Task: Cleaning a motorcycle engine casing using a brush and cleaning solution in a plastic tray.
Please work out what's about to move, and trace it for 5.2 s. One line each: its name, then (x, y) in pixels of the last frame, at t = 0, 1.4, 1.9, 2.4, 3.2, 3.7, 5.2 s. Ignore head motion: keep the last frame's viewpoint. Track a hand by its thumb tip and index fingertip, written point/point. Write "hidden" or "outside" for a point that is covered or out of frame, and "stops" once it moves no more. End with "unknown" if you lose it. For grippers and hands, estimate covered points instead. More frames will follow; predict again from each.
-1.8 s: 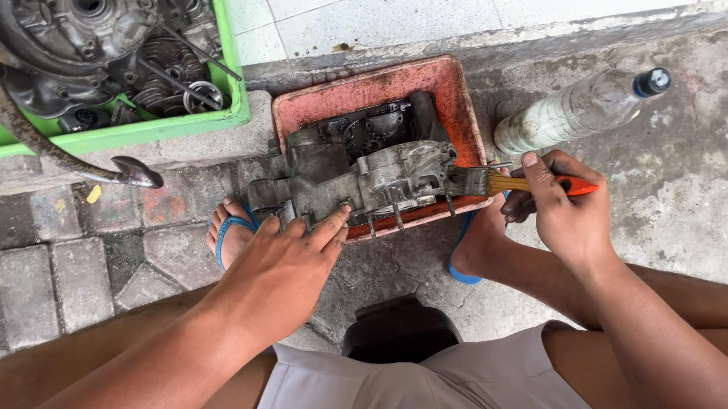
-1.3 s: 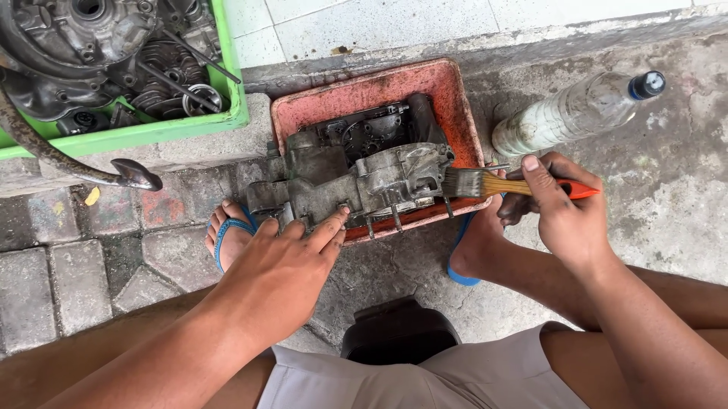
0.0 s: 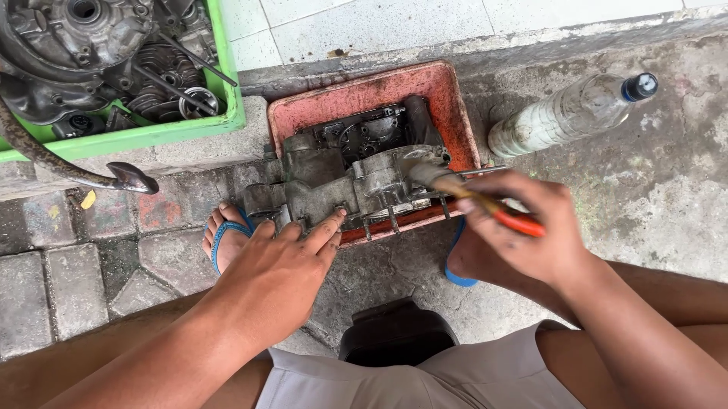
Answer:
paintbrush with orange-tipped handle: (472, 198) (480, 168) (478, 167) (485, 160) (484, 157) (482, 169) (411, 188)
grey metal engine casing with studs: (351, 191) (349, 190) (347, 188) (347, 188) (347, 186) (348, 186) (317, 207)
left hand: (295, 275)/(333, 235) (296, 270)/(331, 245) (291, 266)/(334, 238) (291, 269)/(333, 237) (292, 270)/(333, 237) (294, 269)/(331, 242) (275, 141)/(282, 168)
right hand: (464, 212)/(469, 189) (464, 180)/(459, 167) (461, 180)/(458, 162) (465, 165)/(464, 151) (473, 158)/(473, 150) (470, 171)/(462, 164) (403, 212)/(396, 199)

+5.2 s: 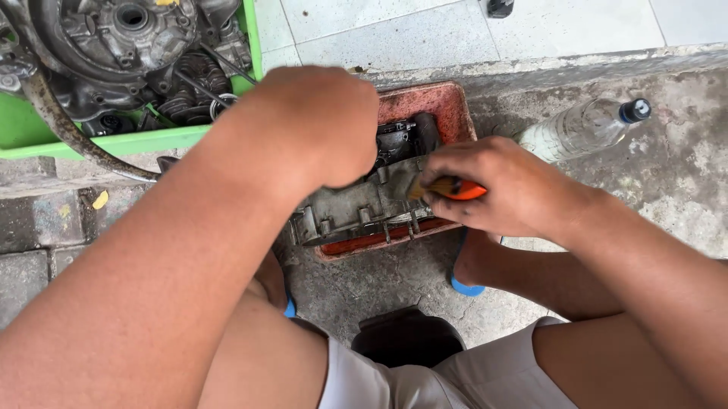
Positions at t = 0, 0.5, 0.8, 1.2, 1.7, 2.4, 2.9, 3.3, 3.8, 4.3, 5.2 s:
paintbrush with orange-tipped handle: (438, 187) (480, 144) (485, 127) (490, 131) (494, 131) (501, 169) (494, 168) (501, 173) (508, 177) (514, 168) (513, 170)
grey metal engine casing with studs: (358, 199) (375, 185) (381, 174) (386, 175) (384, 179) (377, 184) stops
left hand: (326, 137)/(326, 163) (356, 146)/(353, 174) (365, 188)/(367, 197) (338, 211)/(360, 186) (327, 231)/(349, 207) (321, 225)/(353, 201) (332, 229)/(348, 221) (337, 234)/(355, 221) (341, 228)/(365, 209) (338, 230)/(357, 215) (338, 229)/(355, 217)
right hand: (430, 209)/(424, 197) (476, 165)/(467, 156) (479, 144)/(466, 138) (477, 143)/(471, 114) (481, 147)/(479, 109) (507, 192)/(485, 177) (498, 186)/(484, 180) (507, 197)/(492, 183) (508, 201)/(496, 190) (511, 184)/(499, 173) (513, 186)/(499, 175)

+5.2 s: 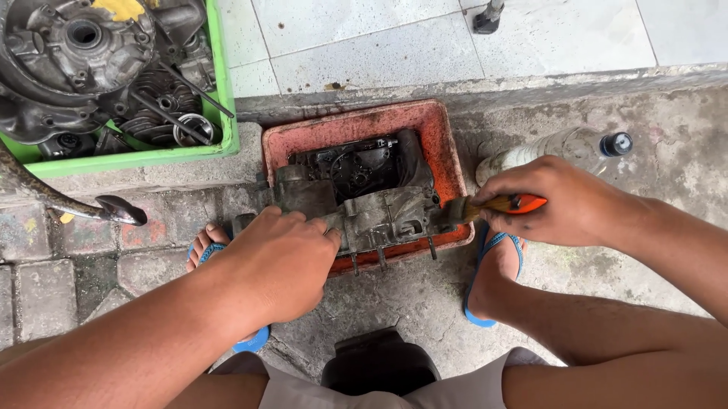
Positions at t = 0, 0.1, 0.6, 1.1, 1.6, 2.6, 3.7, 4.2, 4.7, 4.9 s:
paintbrush with orange-tipped handle: (491, 206) (493, 205) (491, 208) (488, 215) (492, 198) (495, 184) (489, 183) (470, 181) (437, 193) (440, 180)
left hand: (305, 265)/(326, 249) (304, 264)/(326, 248) (303, 266)/(327, 247) (300, 267)/(323, 254) (307, 270)/(323, 256) (301, 270)/(326, 250) (305, 268)/(327, 251) (320, 266)/(339, 250) (334, 265)/(342, 268) (332, 266)/(339, 277)
right hand: (491, 223)/(477, 210) (482, 220)/(470, 208) (491, 230)/(474, 213) (487, 234)/(468, 217) (492, 219)/(476, 204) (488, 189)/(484, 183) (479, 195)/(467, 181) (457, 196)/(445, 175) (429, 213)/(418, 191) (429, 198)/(417, 175)

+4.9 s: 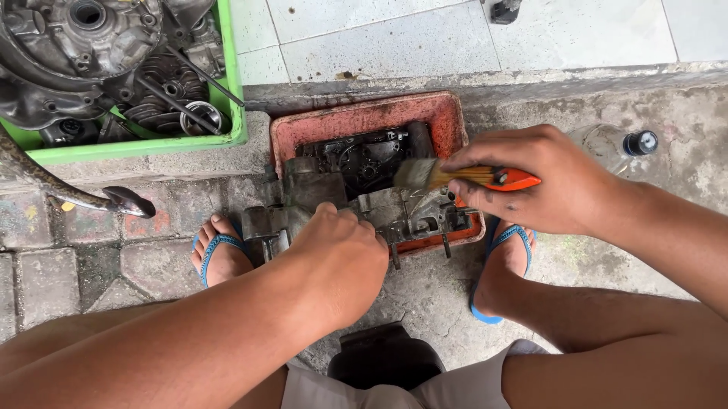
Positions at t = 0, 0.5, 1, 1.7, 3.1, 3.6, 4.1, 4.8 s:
paintbrush with orange-tipped handle: (466, 176) (491, 185) (479, 190) (490, 199) (436, 241) (411, 242) (418, 236) (404, 226)
grey metal engine casing with studs: (357, 211) (356, 212) (356, 212) (360, 210) (339, 222) (326, 229) stops
left hand: (349, 262)/(354, 273) (336, 258)/(344, 261) (326, 247)/(334, 252) (335, 243)/(340, 249) (318, 188)/(310, 217) (321, 176)/(321, 197) (323, 179)/(328, 187) (320, 174)/(325, 178)
right hand: (454, 195)/(442, 170) (481, 202)/(468, 183) (469, 210)/(457, 188) (473, 223)/(457, 203) (439, 264)/(430, 249) (408, 267)/(389, 255) (418, 254)/(409, 248) (405, 253)/(378, 240)

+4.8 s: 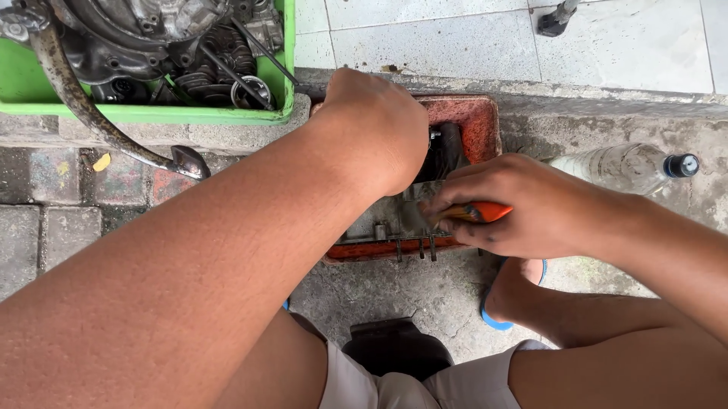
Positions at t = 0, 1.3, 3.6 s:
paintbrush with orange-tipped handle: (455, 212) (441, 200) hidden
left hand: (378, 153)/(378, 158) (374, 146)/(369, 152) (386, 123)/(369, 85)
right hand: (453, 239)/(427, 223) (429, 215)/(426, 214) (364, 237)/(371, 235)

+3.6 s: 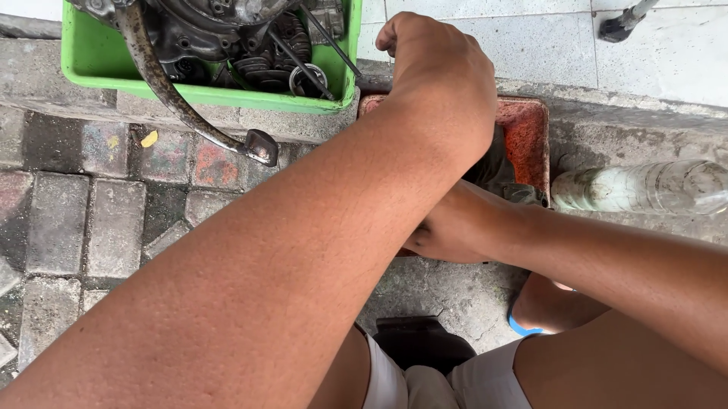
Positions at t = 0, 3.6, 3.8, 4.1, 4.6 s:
left hand: (448, 121)/(433, 81) (394, 113)/(404, 92) (358, 100)/(362, 48) (356, 101)/(366, 43) (354, 129)/(353, 62)
right hand: (407, 232)/(414, 231) (415, 188)/(416, 183) (417, 185)/(419, 180) (418, 183)/(421, 177) (418, 176)/(422, 170)

